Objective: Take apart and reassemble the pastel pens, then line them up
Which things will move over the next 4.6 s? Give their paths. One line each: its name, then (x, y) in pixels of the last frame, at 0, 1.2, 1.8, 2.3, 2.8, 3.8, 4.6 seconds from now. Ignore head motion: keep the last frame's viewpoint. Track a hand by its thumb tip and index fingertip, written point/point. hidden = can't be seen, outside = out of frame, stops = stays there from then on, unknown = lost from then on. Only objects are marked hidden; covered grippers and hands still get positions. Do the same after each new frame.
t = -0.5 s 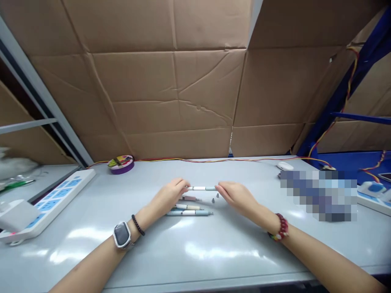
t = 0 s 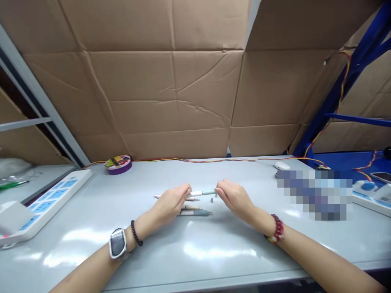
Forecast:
pastel green pen: (192, 194) (182, 195) (181, 195) (175, 185) (178, 184) (190, 204) (190, 204)
right hand: (217, 187)/(221, 198) (213, 196)/(212, 195) (213, 196)/(211, 195) (222, 189)/(219, 190) (223, 195)/(218, 196) (214, 193)/(208, 189) (219, 201)/(212, 200)

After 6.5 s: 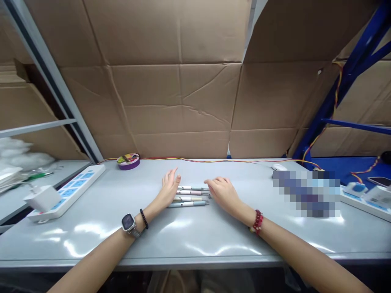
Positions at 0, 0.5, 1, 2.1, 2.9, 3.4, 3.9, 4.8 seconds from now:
pastel green pen: (191, 188) (191, 188) (191, 188) (186, 178) (192, 183) (194, 186) (196, 181) (198, 190)
small gray pen tip: hidden hidden hidden (216, 174) (212, 179) (213, 183) hidden hidden
left hand: (179, 174)/(177, 168) (178, 174)/(177, 167) (182, 178)/(181, 171) (179, 181)/(182, 181) (183, 184)/(189, 184) (187, 187)/(191, 185) (180, 183)/(192, 180) (188, 182)/(188, 181)
right hand: (212, 186)/(205, 184) (214, 188)/(208, 183) (212, 188)/(206, 185) (218, 175)/(216, 175) (214, 181)/(212, 179) (215, 183)/(213, 183) (216, 178)/(219, 190) (219, 184)/(224, 195)

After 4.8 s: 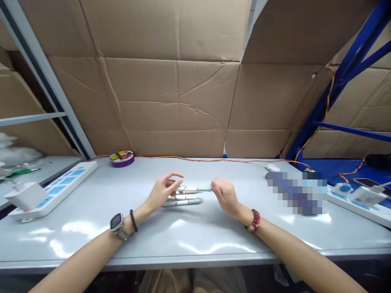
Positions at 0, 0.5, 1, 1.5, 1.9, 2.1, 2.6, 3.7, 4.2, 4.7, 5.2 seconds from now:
pastel green pen: (192, 189) (193, 186) (183, 187) stops
pastel pink pen: (185, 192) (185, 192) (185, 192) (185, 192) (185, 192) (185, 192) (185, 192) (185, 192) (182, 194) (180, 188) (182, 183)
left hand: (183, 180)/(183, 179) (181, 189)/(184, 187) (176, 182)/(177, 183) (178, 192)/(177, 192) (176, 183)/(179, 183) (165, 177)/(169, 177) (166, 177)/(168, 172) (181, 188)/(182, 180) (180, 189)/(178, 193) (181, 187)/(180, 190) (181, 183)/(182, 186)
right hand: (213, 182)/(218, 194) (210, 177)/(215, 190) (208, 189)/(210, 189) (209, 188)/(210, 190) (211, 180)/(210, 181) (209, 185)/(205, 185) (200, 193)/(195, 193) (204, 186)/(200, 186) (210, 179)/(207, 178) (212, 175)/(210, 174) (209, 182)/(205, 180)

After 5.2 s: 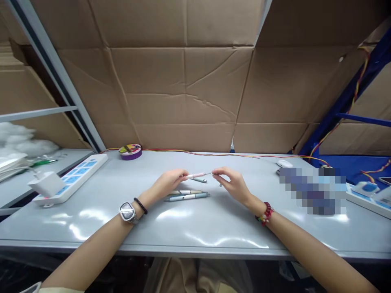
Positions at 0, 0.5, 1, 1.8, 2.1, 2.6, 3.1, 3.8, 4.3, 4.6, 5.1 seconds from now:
pastel pink pen: (189, 177) (191, 178) (190, 183) (191, 180) (190, 192) (198, 193) (196, 182) (188, 187) stops
small gray pen tip: (213, 173) (211, 176) (210, 181) (210, 176) hidden hidden hidden (203, 188) (202, 188) (202, 188) hidden
left hand: (187, 177)/(188, 180) (188, 178)/(191, 180) (189, 179)/(195, 185) (190, 176)/(194, 178) (193, 183)/(198, 189) (199, 189)/(202, 188) (194, 183)/(194, 182) (185, 185)/(184, 186) (192, 192)/(188, 189) stops
right hand: (216, 176)/(212, 174) (214, 179)/(210, 178) (213, 183)/(208, 183) (213, 179)/(209, 176) (209, 189)/(208, 188) (216, 183)/(223, 194) (215, 174)/(221, 189) (217, 185)/(221, 186) (217, 185)/(225, 190) (221, 184)/(225, 190) (222, 186)/(225, 189)

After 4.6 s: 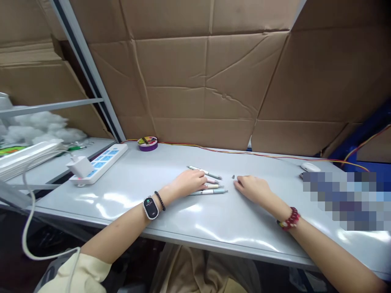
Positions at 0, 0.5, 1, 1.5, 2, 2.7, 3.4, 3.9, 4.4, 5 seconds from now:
pastel cream pen: (205, 186) (205, 186) (205, 185) (205, 181) (206, 179) (204, 181) (205, 180) (207, 181) (208, 177) (209, 177)
small gray pen tip: hidden hidden hidden (229, 173) (227, 175) (223, 180) (224, 182) hidden hidden hidden
left hand: (208, 186)/(203, 184) (208, 187)/(203, 184) (207, 187)/(205, 183) (208, 183)/(204, 181) (206, 182)/(205, 181) (208, 184)/(206, 184) (210, 181)/(209, 186) (213, 184)/(210, 186) (210, 179)/(207, 178) (210, 178)/(207, 179)
right hand: (237, 182)/(241, 188) (238, 184)/(241, 187) (234, 180)/(240, 185) (232, 173)/(229, 174) (230, 176)/(227, 175) (227, 183)/(224, 181) (227, 184)/(224, 183) (228, 183)/(231, 191) (225, 184)/(223, 183) (225, 182)/(230, 198)

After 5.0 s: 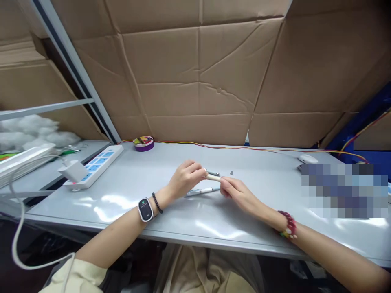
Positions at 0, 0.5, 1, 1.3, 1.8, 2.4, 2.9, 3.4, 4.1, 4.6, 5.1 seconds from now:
pastel blue pen: (205, 190) (205, 190) (205, 190) (205, 190) (206, 191) (208, 176) (206, 173) (207, 174) (205, 177) (206, 181) hidden
small gray pen tip: (232, 173) (232, 173) (232, 173) (232, 173) (230, 171) (229, 170) (231, 169) (227, 172) (222, 177) (227, 182) hidden
left hand: (207, 176)/(204, 177) (204, 176)/(205, 180) (211, 179)/(207, 178) (206, 175)/(205, 179) (210, 189)/(211, 181) (209, 176)/(207, 176) (208, 175)/(205, 172) (207, 175)/(205, 174) (208, 179)/(205, 178) (210, 184)/(211, 181) unknown
right hand: (222, 180)/(228, 195) (219, 182)/(227, 197) (221, 181)/(227, 190) (221, 180)/(228, 193) (230, 174)/(227, 171) (231, 172)/(227, 172) (233, 173)/(231, 171) (230, 176)/(227, 175) (224, 178)/(221, 175) (163, 229)/(152, 209) (166, 240)/(159, 226)

